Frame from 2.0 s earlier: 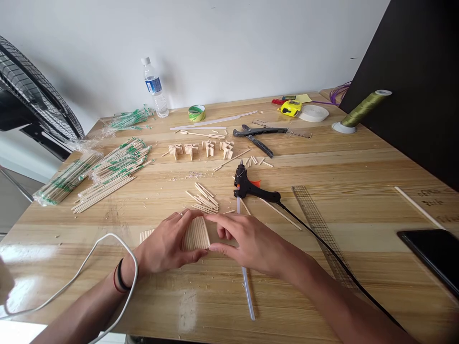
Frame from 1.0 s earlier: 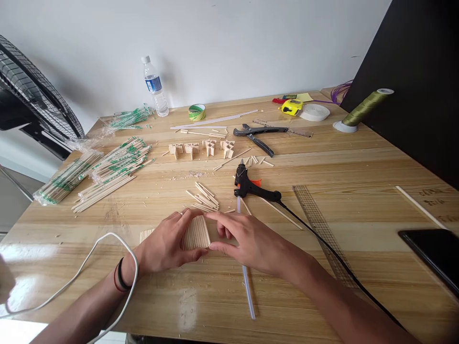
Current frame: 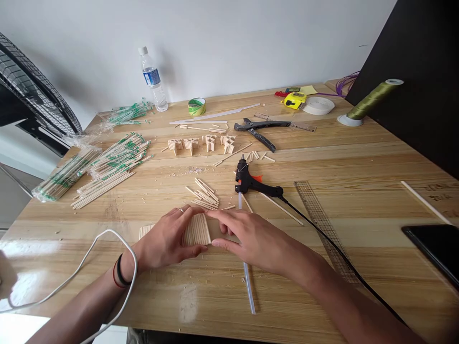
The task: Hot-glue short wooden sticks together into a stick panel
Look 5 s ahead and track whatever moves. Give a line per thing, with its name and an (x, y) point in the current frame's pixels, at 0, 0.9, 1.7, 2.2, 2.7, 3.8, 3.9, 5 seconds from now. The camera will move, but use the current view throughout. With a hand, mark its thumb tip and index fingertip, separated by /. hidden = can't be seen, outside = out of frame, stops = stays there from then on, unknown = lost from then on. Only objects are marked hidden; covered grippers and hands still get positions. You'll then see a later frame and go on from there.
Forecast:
panel of glued wooden sticks: (176, 233) (175, 232) (175, 233) (175, 234) (174, 234) (175, 234) (174, 234) (167, 227)
black hot glue gun: (248, 182) (248, 182) (248, 182) (248, 182) (248, 182) (246, 180) (246, 180) (233, 209)
long thin wooden stick: (282, 209) (282, 209) (282, 209) (282, 209) hidden hidden hidden (252, 198)
left hand: (205, 246)/(209, 213) (204, 247)/(209, 213) (204, 247)/(208, 214) (205, 248)/(207, 213) (205, 248)/(206, 214) (203, 247)/(206, 214) (203, 246)/(206, 212) (197, 232)/(196, 206)
right hand: (214, 239)/(200, 212) (214, 236)/(202, 215) (213, 234)/(202, 214) (220, 210)/(214, 205) (239, 188)/(244, 195) (254, 191)/(249, 177) (251, 191)/(249, 177) (236, 213)/(233, 216)

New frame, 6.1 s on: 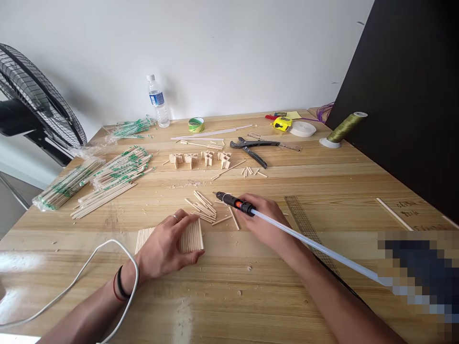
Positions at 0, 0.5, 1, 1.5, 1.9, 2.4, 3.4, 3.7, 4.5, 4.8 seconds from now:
panel of glued wooden sticks: (170, 239) (171, 239) (170, 240) (170, 240) (174, 243) (177, 243) (179, 244) (179, 244) (173, 241) (169, 235)
black hot glue gun: (238, 204) (229, 216) (228, 217) (229, 211) (228, 214) (228, 215) (229, 215) (229, 215) (236, 207) (238, 205)
left hand: (200, 249)/(201, 218) (203, 249)/(200, 218) (201, 250)/(202, 218) (201, 250)/(201, 221) (207, 253)/(206, 224) (210, 255)/(209, 223) (214, 258)/(211, 220) (212, 255)/(208, 220) (204, 248)/(203, 216) (200, 238)/(196, 209)
right hand: (240, 210)/(234, 207) (236, 222)/(225, 220) (230, 221)/(220, 218) (234, 219)/(230, 220) (212, 222)/(212, 227) (207, 227)/(211, 237) (207, 228)/(214, 237) (209, 224)/(214, 232) unknown

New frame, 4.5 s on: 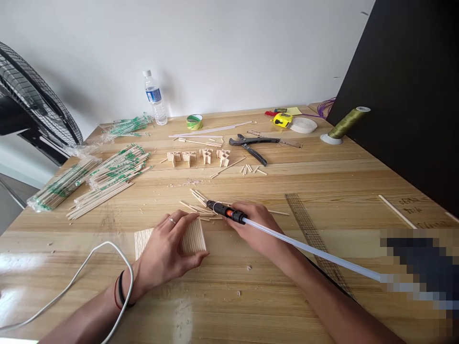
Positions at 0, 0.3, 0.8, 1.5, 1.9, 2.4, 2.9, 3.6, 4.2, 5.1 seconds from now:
panel of glued wooden sticks: (171, 242) (166, 236) (165, 233) (163, 230) (163, 230) (164, 232) (166, 232) (167, 237) stops
black hot glue gun: (235, 207) (237, 204) (237, 217) (237, 227) (238, 228) (237, 226) (238, 224) (239, 221) (240, 217) (229, 215)
left hand: (202, 248)/(201, 216) (198, 238)/(194, 209) (192, 236)/(190, 207) (190, 232)/(186, 202) (191, 233)/(186, 202) (191, 236)/(189, 204) (193, 241)/(191, 206) (196, 246)/(195, 210) (195, 250)/(194, 215) (196, 248)/(194, 216)

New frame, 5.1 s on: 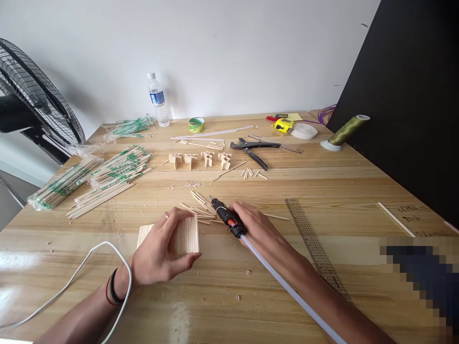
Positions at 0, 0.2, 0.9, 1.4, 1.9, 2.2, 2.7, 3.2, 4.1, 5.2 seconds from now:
panel of glued wooden sticks: (169, 238) (168, 238) (169, 239) (172, 248) (175, 246) stops
black hot glue gun: (229, 218) (229, 218) (244, 207) (230, 230) (239, 218) (247, 204) (267, 187) (263, 193) stops
short wooden stick: hidden hidden (221, 221) (221, 254) (219, 251) (219, 251) (219, 251) (219, 251) (212, 249) (212, 249)
left hand: (196, 250)/(195, 218) (196, 250)/(195, 217) (197, 251)/(199, 220) (203, 274)/(209, 239) (208, 271)/(212, 237) (209, 269)/(213, 236) (206, 267)/(211, 235) (203, 265)/(213, 236) (205, 264)/(218, 238) (205, 263)/(217, 239)
right hand: (237, 225)/(233, 224) (238, 232)/(234, 222) (227, 216)/(231, 216) (221, 243)/(224, 241) (223, 223)/(239, 236) (233, 212)/(246, 216) (267, 198)/(265, 187) (227, 240)/(227, 236) (217, 241)/(217, 243) (216, 240)/(218, 244)

